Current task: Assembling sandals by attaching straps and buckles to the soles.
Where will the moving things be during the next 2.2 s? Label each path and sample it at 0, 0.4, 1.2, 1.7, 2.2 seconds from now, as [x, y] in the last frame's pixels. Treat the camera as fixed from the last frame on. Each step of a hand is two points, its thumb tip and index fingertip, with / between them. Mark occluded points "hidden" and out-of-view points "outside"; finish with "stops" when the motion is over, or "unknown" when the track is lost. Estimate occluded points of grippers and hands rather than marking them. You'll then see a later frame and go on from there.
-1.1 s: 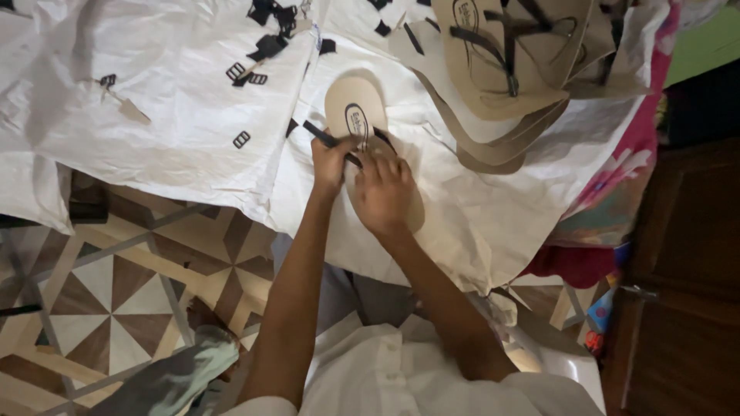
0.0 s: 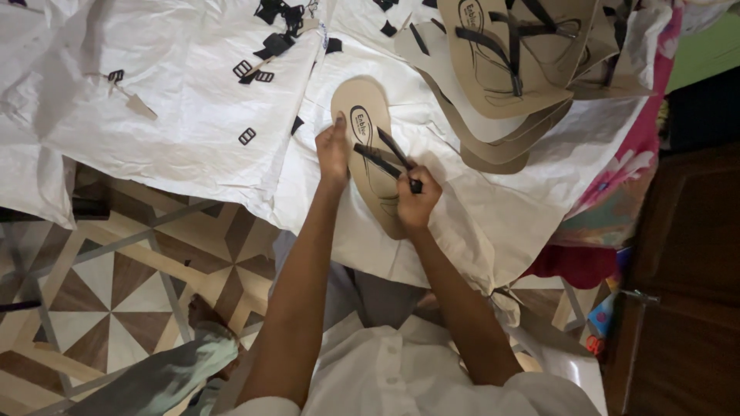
left hand: [341, 116]/[346, 138] [340, 116]/[352, 127] [347, 135]/[353, 128] stops
right hand: [404, 173]/[410, 180] [362, 193]/[371, 192] [362, 190]/[371, 188] [349, 183]/[360, 182] [347, 180]/[355, 165]

